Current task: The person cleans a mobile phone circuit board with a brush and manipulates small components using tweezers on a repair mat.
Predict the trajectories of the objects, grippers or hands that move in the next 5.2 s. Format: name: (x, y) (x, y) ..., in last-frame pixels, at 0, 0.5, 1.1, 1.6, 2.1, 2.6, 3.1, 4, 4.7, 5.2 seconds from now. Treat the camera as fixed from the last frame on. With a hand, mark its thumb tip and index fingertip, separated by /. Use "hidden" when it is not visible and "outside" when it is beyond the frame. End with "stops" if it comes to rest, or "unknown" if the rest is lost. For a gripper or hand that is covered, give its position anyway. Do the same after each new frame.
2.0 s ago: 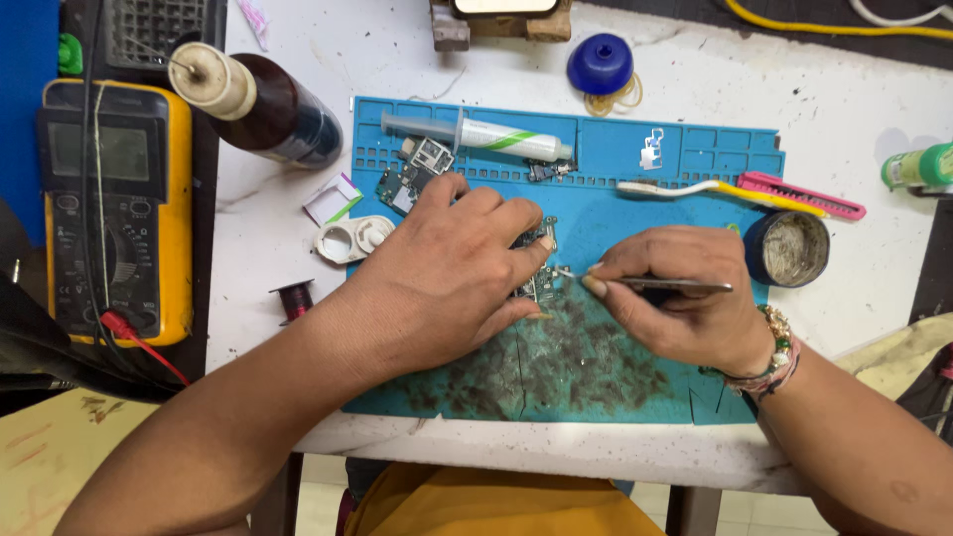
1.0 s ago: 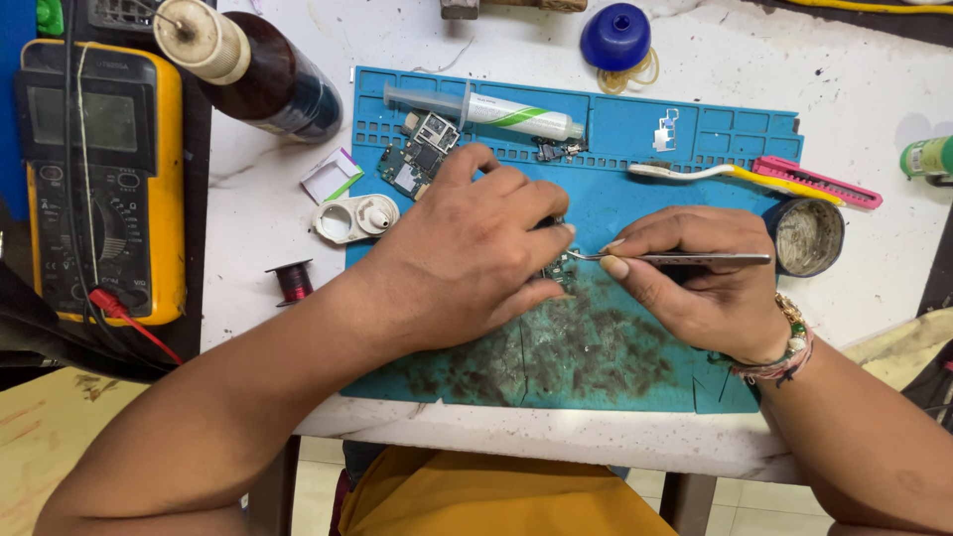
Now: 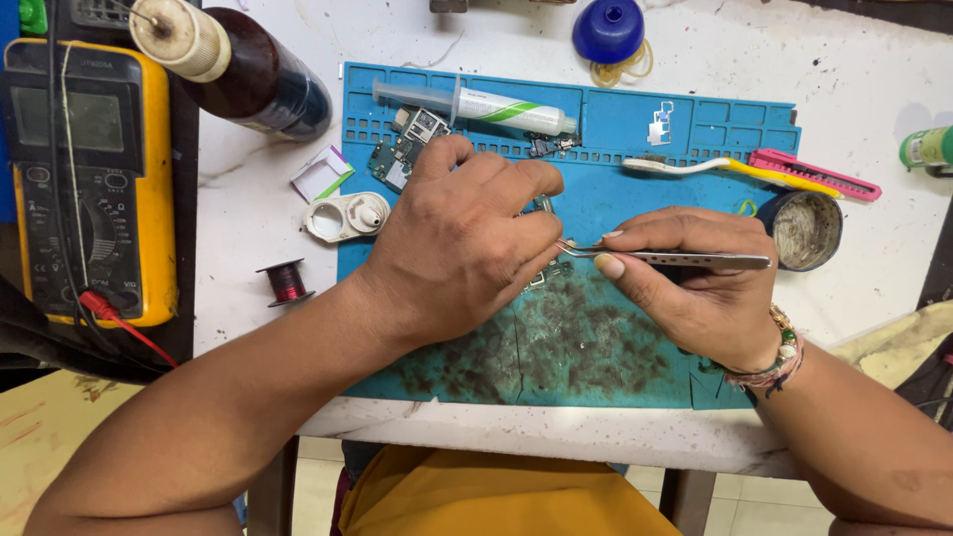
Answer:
curved metal tweezers: (667, 258) (666, 258) (639, 280) (633, 285) (633, 282) (631, 285) (630, 280) (631, 284) (673, 179) (592, 175)
yellow and white toothbrush: (730, 164) (730, 164) (730, 164) (730, 164) (730, 164) (730, 164) (730, 164) (730, 164) (730, 164) (770, 158)
left hand: (562, 253)/(539, 243) (560, 245)/(532, 248) (526, 297)/(540, 216) (526, 298)/(537, 218) (527, 297)/(537, 216) (528, 300)/(537, 216) (529, 299)/(538, 215) (531, 300)/(541, 213) (528, 292)/(541, 210) (526, 291)/(547, 215)
right hand: (611, 263)/(616, 244) (608, 259)/(612, 243) (589, 277)/(593, 263) (587, 275)/(586, 267) (590, 272)/(586, 261) (587, 276)/(583, 266) (589, 274)/(587, 259) (592, 278)/(587, 267) (672, 177)/(660, 135) (727, 144)/(736, 134)

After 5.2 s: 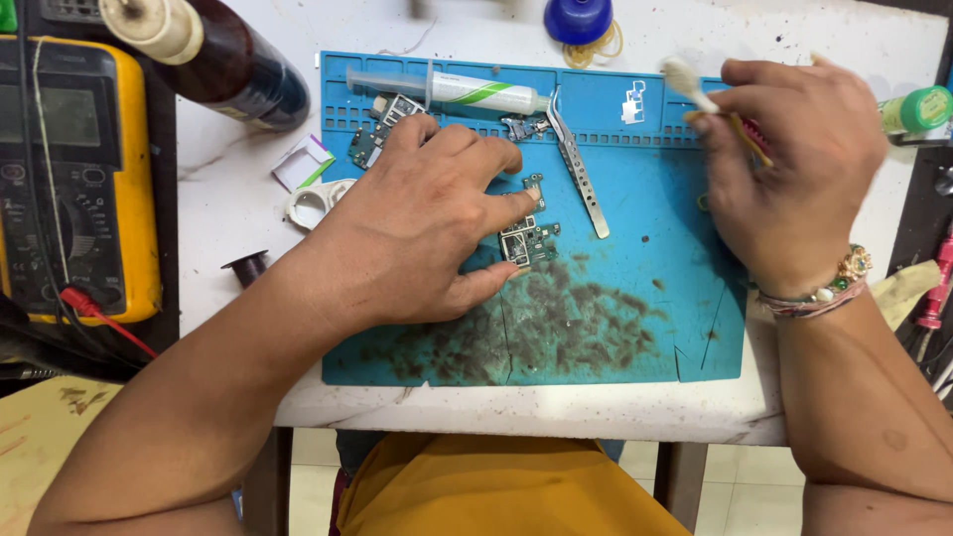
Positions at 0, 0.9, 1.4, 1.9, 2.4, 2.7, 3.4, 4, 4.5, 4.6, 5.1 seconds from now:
yellow and white toothbrush: (744, 131) (607, 241) (610, 246) (603, 244) (607, 246) (600, 259) (600, 246) (607, 249) (606, 262) (586, 271) (560, 399)
phone circuit board with long narrow arm: (526, 237) (525, 228) (527, 231) (528, 231) (526, 233) (528, 234) (528, 232) (531, 232) (527, 241) (523, 253) (513, 393)
left hand: (512, 276)/(528, 199) (509, 277)/(529, 193) (510, 282)/(532, 196) (510, 282)/(536, 192) (508, 286)/(529, 196) (512, 290)/(532, 196) (511, 289)/(535, 191) (512, 289)/(536, 191) (507, 301)/(527, 213) (510, 313)/(527, 231) (510, 432)/(515, 374)
right hand: (703, 120)/(710, 109) (612, 266)/(567, 253) (617, 272)/(575, 255) (608, 270)/(565, 252) (614, 264)/(574, 253) (608, 282)/(560, 267) (611, 271)/(564, 255) (615, 267)/(576, 258) (606, 276)/(574, 268) (594, 295)/(561, 284) (563, 403)/(543, 404)

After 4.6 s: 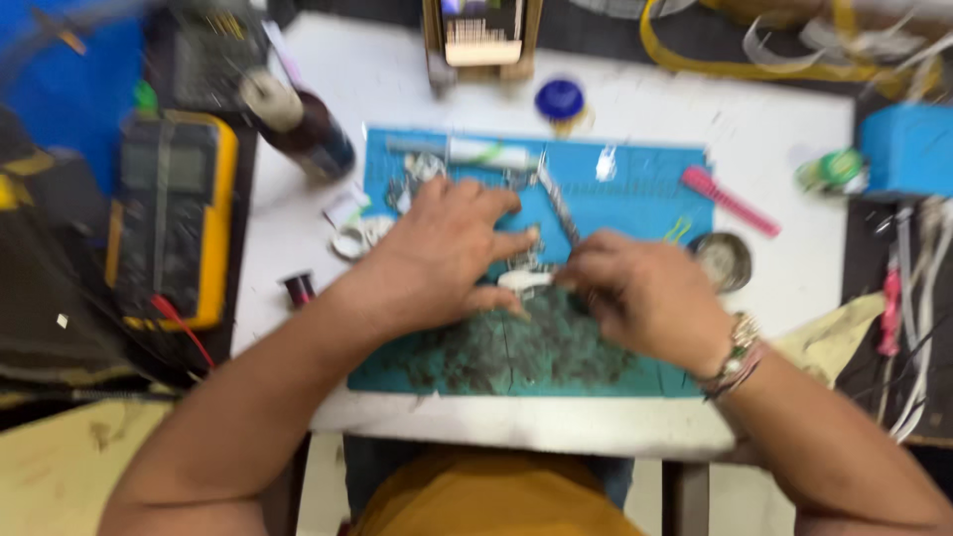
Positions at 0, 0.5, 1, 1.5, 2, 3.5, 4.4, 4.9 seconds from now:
yellow and white toothbrush: (587, 275) (561, 401) (569, 415) (581, 375) (616, 278) (613, 257) (605, 271) (605, 266)
phone circuit board with long narrow arm: (527, 258) (515, 395) (517, 414) (512, 371) (532, 263) (535, 251) stops
left hand: (514, 315)/(531, 237) (512, 433)/(518, 377) (509, 458)/(514, 399) (507, 419)/(519, 345) (515, 318)/(546, 235) (514, 306)/(547, 220) stops
right hand: (594, 300)/(563, 288) (564, 405)/(544, 406) (570, 423)/(553, 419) (579, 392)/(558, 384) (627, 305)/(594, 287) (613, 285)/(582, 264) (614, 293)/(580, 276) (613, 285)/(580, 272)

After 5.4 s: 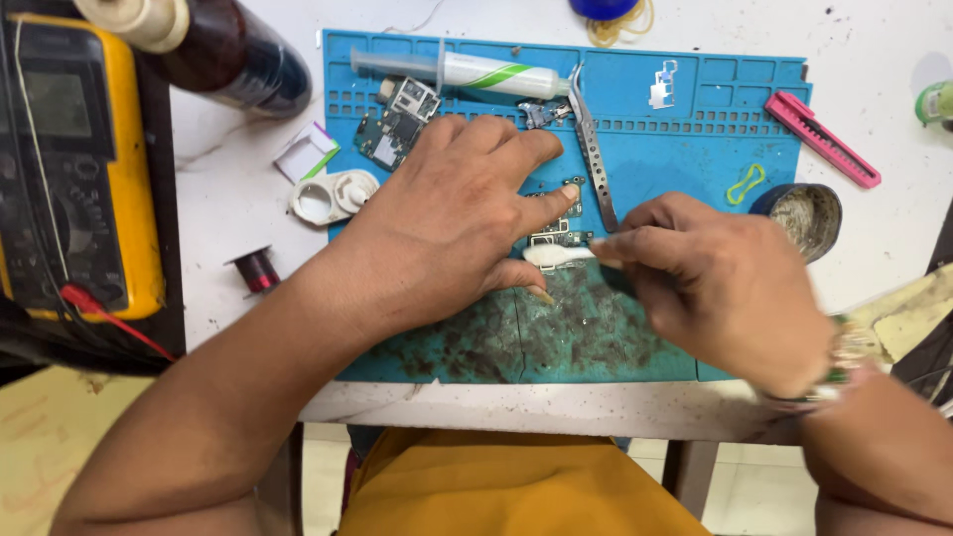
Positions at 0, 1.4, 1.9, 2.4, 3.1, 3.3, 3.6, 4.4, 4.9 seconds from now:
curved metal tweezers: (593, 150) (593, 150) (593, 150) (637, 161) (716, 208) (714, 220) (706, 251) (691, 243) (664, 270)
yellow and white toothbrush: (634, 250) (654, 217) (725, 103) stops
left hand: (533, 293)/(572, 195) (538, 291)/(580, 182) (546, 301)/(577, 176) (534, 285)/(580, 184) (540, 287)/(573, 185) (539, 287)/(572, 183) (523, 289)/(567, 169) (524, 283)/(560, 178) (523, 284)/(556, 184)
right hand: (630, 265)/(603, 253) (659, 230)/(628, 218) (627, 202)/(644, 181) (650, 186)/(667, 188) (671, 199)/(686, 181) (657, 204)/(666, 190) (644, 229)/(647, 199) (645, 217)/(644, 191) (619, 272)/(616, 256)

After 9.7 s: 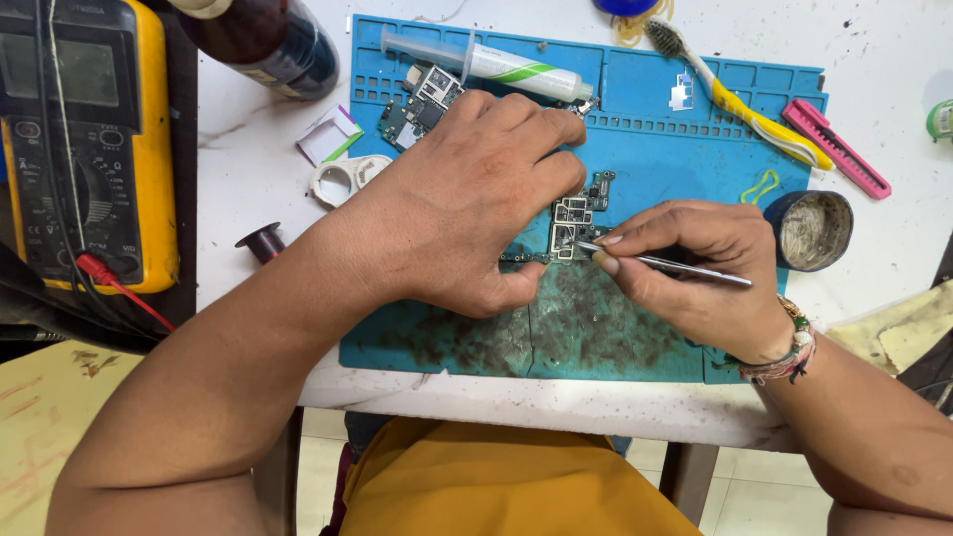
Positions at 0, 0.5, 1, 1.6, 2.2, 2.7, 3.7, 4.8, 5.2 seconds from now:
curved metal tweezers: (664, 264) (665, 262) (668, 264) (667, 264) (670, 262) (710, 205) (671, 223) (670, 212) (711, 187)
left hand: (530, 269)/(566, 175) (532, 269)/(568, 175) (530, 271)/(565, 177) (530, 268)/(566, 177) (531, 269)/(561, 173) (528, 263)/(572, 181) (533, 256)/(554, 183) (532, 252)/(553, 184) (578, 219)/(596, 170)
right hand: (616, 266)/(614, 248) (618, 266)/(615, 248) (618, 266)/(615, 250) (617, 263)/(618, 251) (618, 261)/(622, 250) (687, 177)/(664, 186) (614, 232)/(620, 224) (620, 221)/(625, 215) (650, 199)/(642, 186)

